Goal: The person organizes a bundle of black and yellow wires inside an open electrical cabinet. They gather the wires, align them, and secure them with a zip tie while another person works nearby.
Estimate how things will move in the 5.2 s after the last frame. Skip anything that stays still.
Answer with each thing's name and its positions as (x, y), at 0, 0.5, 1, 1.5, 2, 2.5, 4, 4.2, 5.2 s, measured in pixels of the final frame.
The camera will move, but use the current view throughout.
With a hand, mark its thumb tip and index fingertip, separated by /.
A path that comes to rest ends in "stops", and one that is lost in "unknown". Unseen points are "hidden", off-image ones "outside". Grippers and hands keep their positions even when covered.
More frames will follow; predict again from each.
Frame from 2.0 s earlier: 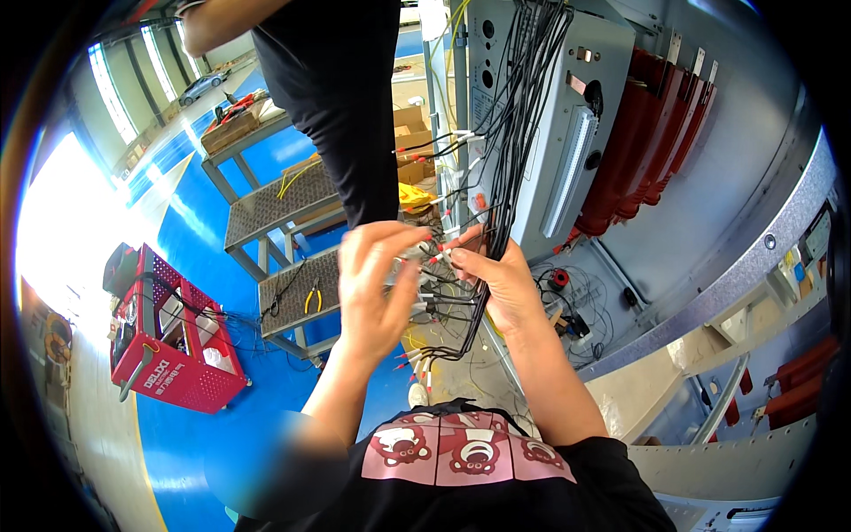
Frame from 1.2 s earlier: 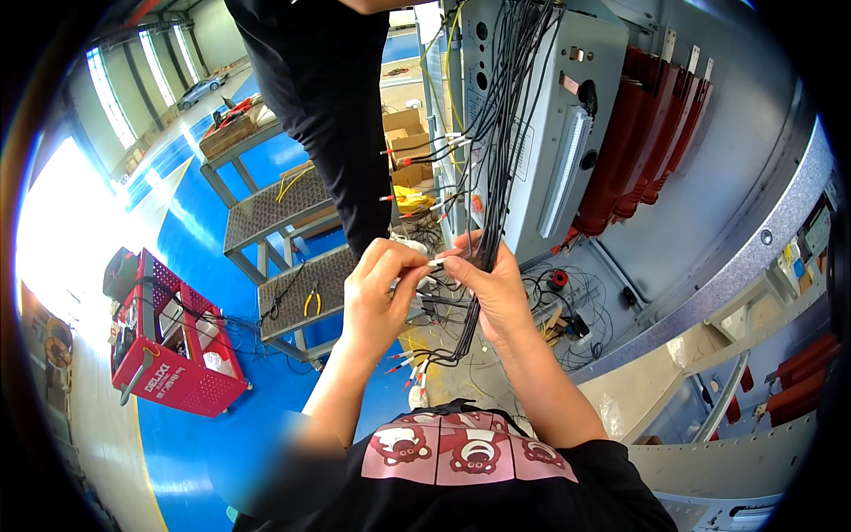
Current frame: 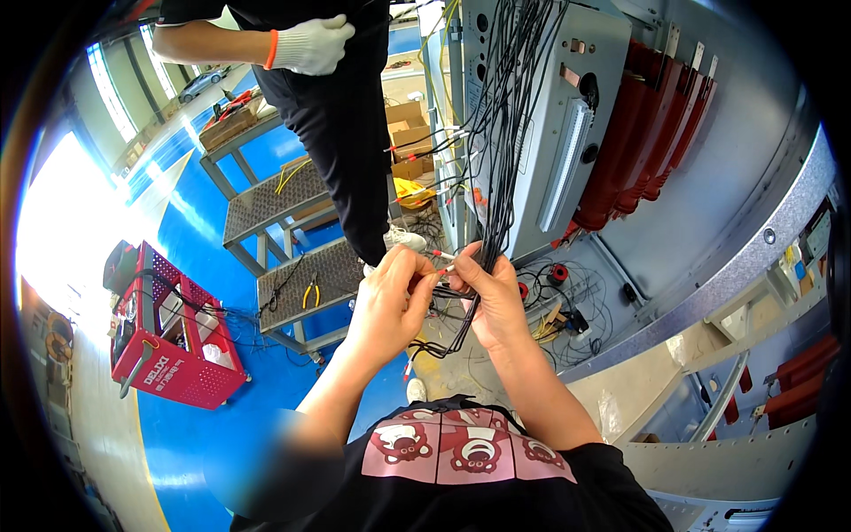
left hand: (430, 278)/(425, 277) (422, 264)/(419, 263) (430, 259)/(430, 265) (440, 273)/(432, 270) (441, 271)/(431, 276) (436, 273)/(434, 275) (427, 264)/(420, 265) (428, 258)/(420, 260) (447, 299)/(440, 289)
right hand: (461, 259)/(464, 256) (466, 255)/(457, 250) (460, 259)/(463, 251) (454, 271)/(460, 258) (453, 272)/(462, 248) (467, 269)/(481, 249) (480, 276)/(490, 262) (488, 276)/(491, 264) (485, 269)/(489, 259)

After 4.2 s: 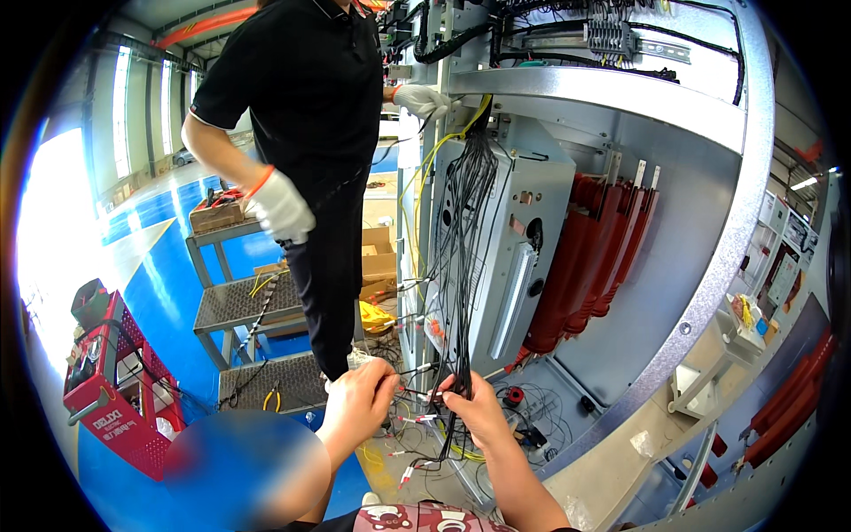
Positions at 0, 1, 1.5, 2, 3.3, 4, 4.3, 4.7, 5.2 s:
bundle of black wires: (460, 319) (462, 336) (462, 333) (452, 332) (472, 349) (465, 347) (480, 349) (490, 347) (488, 347)
left hand: (393, 379)/(387, 380) (407, 412)/(403, 404) (337, 385)/(352, 358) (405, 395)/(401, 391) (420, 422)/(422, 420) (426, 428)/(426, 420) (437, 431)/(436, 416) (441, 440)/(444, 426) (447, 439)/(450, 433)
right hand: (442, 396)/(445, 387) (440, 389)/(443, 382) (434, 395)/(438, 387) (420, 400)/(433, 393) (452, 415)/(451, 397) (441, 424)/(445, 412) (458, 420)/(462, 407) (467, 419)/(472, 403) (466, 421)/(473, 407)

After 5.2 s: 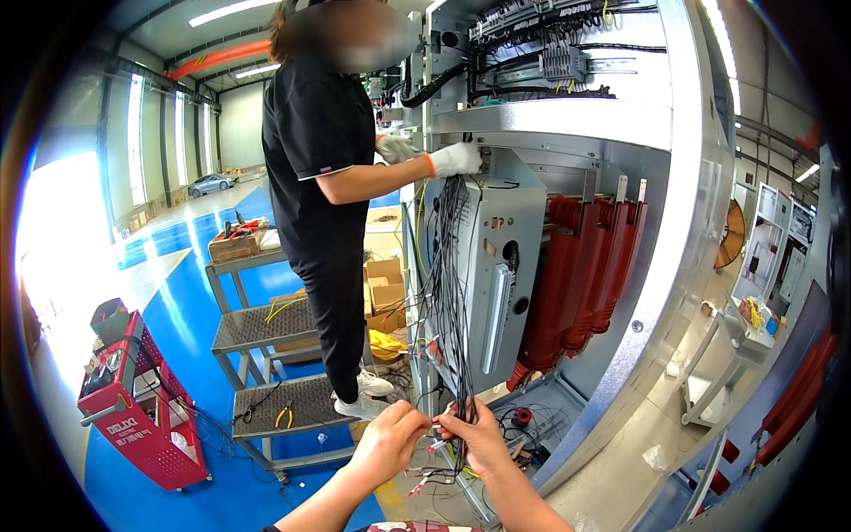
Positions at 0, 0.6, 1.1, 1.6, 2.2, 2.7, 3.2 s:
bundle of black wires: (460, 352) (440, 355) (443, 357) (443, 363) (464, 370) (456, 374) (451, 385)
left hand: (423, 431)/(425, 425) (406, 426)/(406, 422) (396, 422)/(395, 416) (410, 437)/(412, 433) (397, 422)/(402, 411) (422, 443)/(422, 441) (427, 453)/(417, 453)
right hand: (442, 418)/(450, 407) (421, 425)/(428, 412) (425, 418)/(430, 405) (428, 418)/(432, 405) (464, 413)/(456, 409) (450, 439)/(450, 424) (440, 448)/(441, 440)

